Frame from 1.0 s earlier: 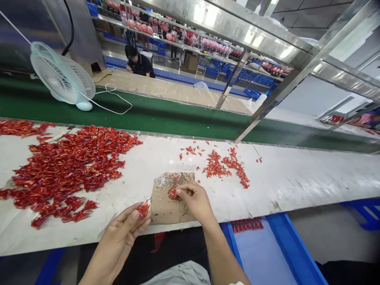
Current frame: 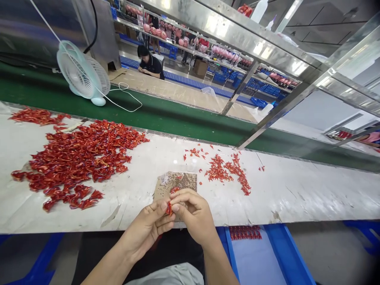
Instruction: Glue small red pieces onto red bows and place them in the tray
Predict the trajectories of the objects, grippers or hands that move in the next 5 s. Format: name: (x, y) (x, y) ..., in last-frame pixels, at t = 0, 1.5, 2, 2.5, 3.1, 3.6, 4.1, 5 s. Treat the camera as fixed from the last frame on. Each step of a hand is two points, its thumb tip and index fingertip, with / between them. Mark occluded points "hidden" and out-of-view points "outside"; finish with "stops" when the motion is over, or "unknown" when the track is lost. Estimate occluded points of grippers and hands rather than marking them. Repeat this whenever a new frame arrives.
red bow: (169, 208) (246, 250) (234, 243) hidden hidden hidden hidden hidden
right hand: (173, 205)/(170, 204) (247, 254)/(245, 249) (235, 246)/(233, 241) (238, 245)/(238, 239) (230, 183)/(228, 182) (227, 187)/(223, 184) (221, 187)/(220, 188) (181, 187)/(179, 187)

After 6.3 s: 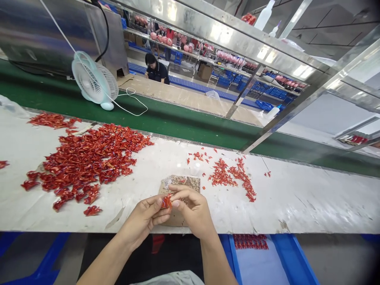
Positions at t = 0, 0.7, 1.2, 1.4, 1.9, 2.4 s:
red bow: (167, 203) (167, 209) (169, 209) (161, 203) (166, 211) (174, 229)
left hand: (164, 199)/(169, 198) (168, 204)/(172, 206) (169, 207)/(172, 204) (162, 211)/(159, 201) (166, 216)/(164, 208) (174, 230)/(175, 225)
right hand: (174, 201)/(172, 200) (171, 204)/(169, 202) (174, 209)/(175, 198) (168, 213)/(167, 199) (178, 220)/(177, 206) (181, 227)/(176, 224)

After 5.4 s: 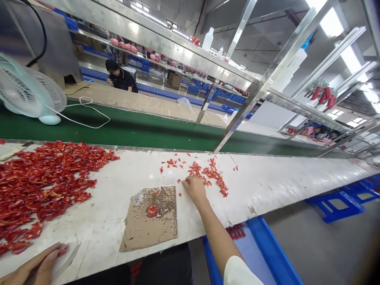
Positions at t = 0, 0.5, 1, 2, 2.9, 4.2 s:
red bow: hidden hidden (89, 250) (134, 238) (139, 236) (137, 248)
right hand: (186, 182)/(185, 183) (171, 195)/(170, 195) (153, 209)/(151, 210) (130, 236)/(129, 235) (130, 247)/(131, 225) (128, 258)/(129, 247)

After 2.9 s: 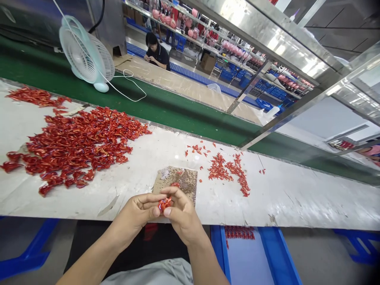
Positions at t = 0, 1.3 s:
red bow: (164, 204) (164, 214)
left hand: (162, 209)/(165, 199) (162, 215)/(167, 212)
right hand: (163, 212)/(163, 193) (162, 221)/(163, 212)

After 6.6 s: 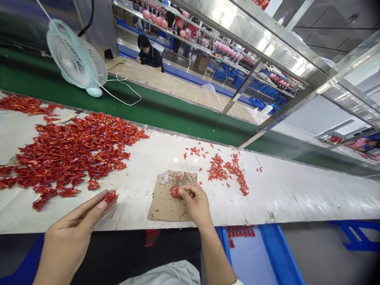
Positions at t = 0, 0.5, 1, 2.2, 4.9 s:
red bow: (110, 196) (149, 200) (168, 208) (167, 221) hidden
small red piece: (179, 192) (179, 196) (170, 209) hidden hidden
left hand: (107, 203)/(103, 193) (147, 206)/(148, 195) (167, 209)/(172, 197) (167, 224)/(172, 217) unknown
right hand: (180, 191)/(179, 190) (182, 191)/(180, 192) (172, 206)/(172, 207) (172, 222)/(168, 217) (233, 185)/(232, 182)

